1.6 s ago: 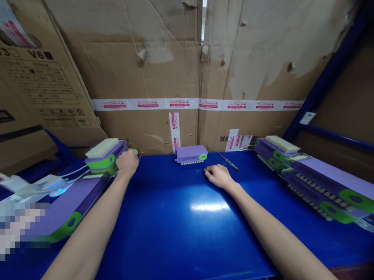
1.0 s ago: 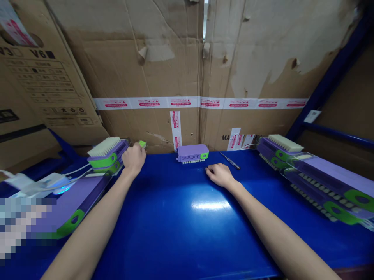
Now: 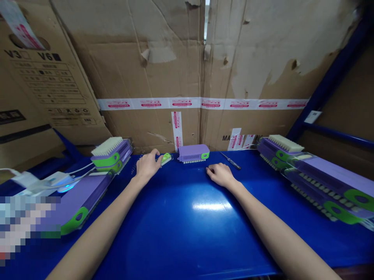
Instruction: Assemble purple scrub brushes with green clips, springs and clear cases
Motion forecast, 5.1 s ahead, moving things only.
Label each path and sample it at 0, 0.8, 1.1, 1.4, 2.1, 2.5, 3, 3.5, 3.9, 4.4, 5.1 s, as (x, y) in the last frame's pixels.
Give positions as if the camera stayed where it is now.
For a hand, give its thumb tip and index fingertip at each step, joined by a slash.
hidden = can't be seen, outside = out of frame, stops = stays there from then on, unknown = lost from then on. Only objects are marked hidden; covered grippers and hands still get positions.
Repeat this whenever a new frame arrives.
green slotted clip: (166, 158) (166, 156) (166, 153) (180, 152) (192, 159) (199, 172) stops
metal coil spring: (134, 169) (134, 169) (134, 169) (134, 169) (134, 169) (134, 169) hidden hidden hidden hidden (198, 167)
left hand: (162, 156)/(159, 156) (165, 156)/(164, 158) (163, 151)/(164, 154) (178, 156)/(177, 157) (189, 160)/(187, 161) (198, 172)/(196, 173) (161, 150)/(156, 151) (147, 150)/(141, 148) (187, 168)/(193, 162) (198, 175)/(200, 170) (200, 172)/(198, 172)
right hand: (208, 168)/(210, 174) (208, 168)/(210, 174) (208, 168)/(210, 174) (207, 168)/(210, 174) (208, 168)/(204, 155) (210, 166)/(205, 156) (210, 166)/(205, 158) (210, 165)/(206, 158) (199, 169)/(198, 155) (205, 160)/(206, 157) (202, 157)/(202, 160)

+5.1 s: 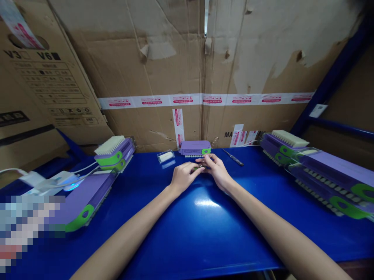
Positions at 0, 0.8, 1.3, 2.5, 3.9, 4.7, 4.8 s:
green slotted clip: (200, 169) (200, 169) (200, 169) (195, 170) (200, 164) (198, 161) (198, 161)
metal coil spring: (202, 164) (215, 163) (217, 161) (214, 156) (217, 154) stops
left hand: (202, 169)/(200, 170) (199, 163)/(199, 166) (200, 164)/(198, 166) (196, 164)/(197, 168) (204, 162)/(200, 157) stops
right hand: (204, 155)/(204, 157) (200, 165)/(200, 160) (200, 163)/(200, 158) (196, 166)/(199, 158) (202, 164)/(203, 154) stops

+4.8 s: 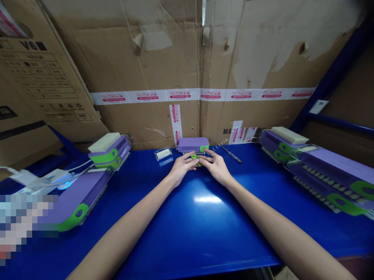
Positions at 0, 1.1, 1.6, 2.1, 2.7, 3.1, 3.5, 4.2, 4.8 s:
metal coil spring: (214, 149) (215, 153) (212, 162) (211, 159) (207, 161) (208, 161) (205, 161) stops
left hand: (200, 160)/(196, 152) (200, 161)/(198, 161) (197, 162)/(194, 153) (199, 163)/(194, 153) (197, 162)/(195, 155) (198, 166)/(199, 156) stops
right hand: (199, 159)/(200, 149) (198, 162)/(203, 157) (196, 163)/(201, 160) (196, 164)/(200, 159) (197, 165)/(196, 160) (198, 164)/(197, 161) (198, 166)/(196, 161) stops

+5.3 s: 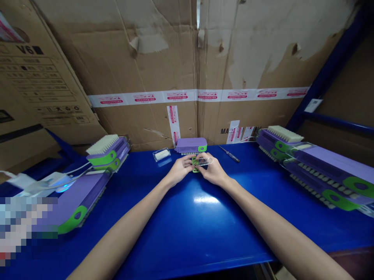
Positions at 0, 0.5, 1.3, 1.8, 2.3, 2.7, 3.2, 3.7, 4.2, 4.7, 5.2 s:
green slotted clip: (195, 166) (196, 167) (196, 167) (196, 168) (197, 167) (197, 168) (198, 167) (195, 165) (193, 161) (191, 160) (179, 155)
metal coil spring: (203, 162) (203, 163) (203, 173) (201, 164) (203, 161) (203, 161) (203, 165) (199, 165) (206, 163) (209, 159) (189, 144)
left hand: (197, 167)/(198, 156) (199, 168)/(200, 156) (200, 169)/(202, 159) (199, 170)/(202, 158) (199, 170)/(203, 158) (200, 172)/(204, 159) (202, 175)/(203, 158) (199, 174)/(198, 158) (194, 168)/(194, 153) (194, 166)/(189, 153) (186, 159)/(176, 151)
right hand: (198, 166)/(196, 162) (198, 165)/(198, 161) (195, 165)/(196, 161) (197, 167)/(195, 163) (198, 169)/(194, 160) (197, 170)/(197, 162) (198, 169)/(196, 161) (197, 168)/(192, 159) (196, 162)/(196, 159) (194, 163)/(197, 154) (204, 159)/(202, 152)

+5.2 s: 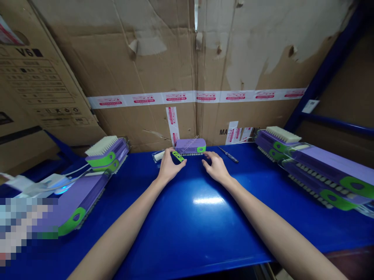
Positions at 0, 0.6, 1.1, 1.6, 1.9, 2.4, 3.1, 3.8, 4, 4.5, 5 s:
green slotted clip: (178, 156) (181, 158) (187, 160) (182, 158) (170, 152) (158, 151) (162, 153) (182, 165) (182, 165) (188, 148) (191, 145)
metal coil spring: (188, 145) (196, 149) (203, 152) (197, 151) (181, 151) (175, 151) (178, 153) hidden hidden hidden hidden
purple scrub brush: (191, 146) (194, 147) (195, 149) (198, 153) (204, 153) (205, 153) (203, 154) (197, 157) (195, 158) (200, 154) (189, 155)
left hand: (185, 160)/(175, 152) (188, 162)/(179, 153) (195, 166)/(185, 155) (190, 164)/(180, 153) (178, 156)/(168, 149) (166, 154)/(157, 148) (170, 158)/(162, 151) (184, 155)/(178, 157) (184, 155)/(179, 156) (185, 162)/(177, 149) (197, 169)/(179, 147)
right hand: (203, 160)/(201, 153) (201, 169)/(200, 149) (206, 165)/(201, 150) (203, 163)/(200, 150) (202, 161)/(205, 149) (203, 161)/(205, 149) (202, 162)/(204, 149) (200, 166)/(198, 153) (198, 167)/(196, 154) (201, 159)/(204, 148) (193, 163)/(190, 155)

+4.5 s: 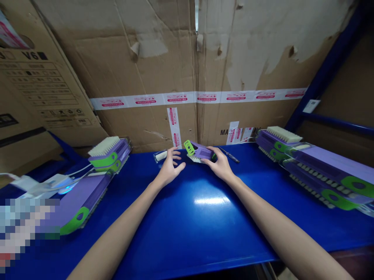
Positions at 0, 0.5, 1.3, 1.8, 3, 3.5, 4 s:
green slotted clip: (189, 148) (192, 145) (190, 153) (196, 154) (192, 158) stops
purple scrub brush: (202, 154) (190, 155) (185, 156) (186, 157) stops
left hand: (187, 162)/(178, 149) (198, 169)/(181, 147) (189, 163)/(179, 147) (185, 163)/(186, 149) (190, 163)/(183, 150) stops
right hand: (202, 159)/(205, 148) (195, 163)/(192, 155) (191, 166)/(192, 151) (197, 159)/(197, 151) (192, 162)/(191, 160) (194, 163)/(194, 159) (190, 167)/(189, 159)

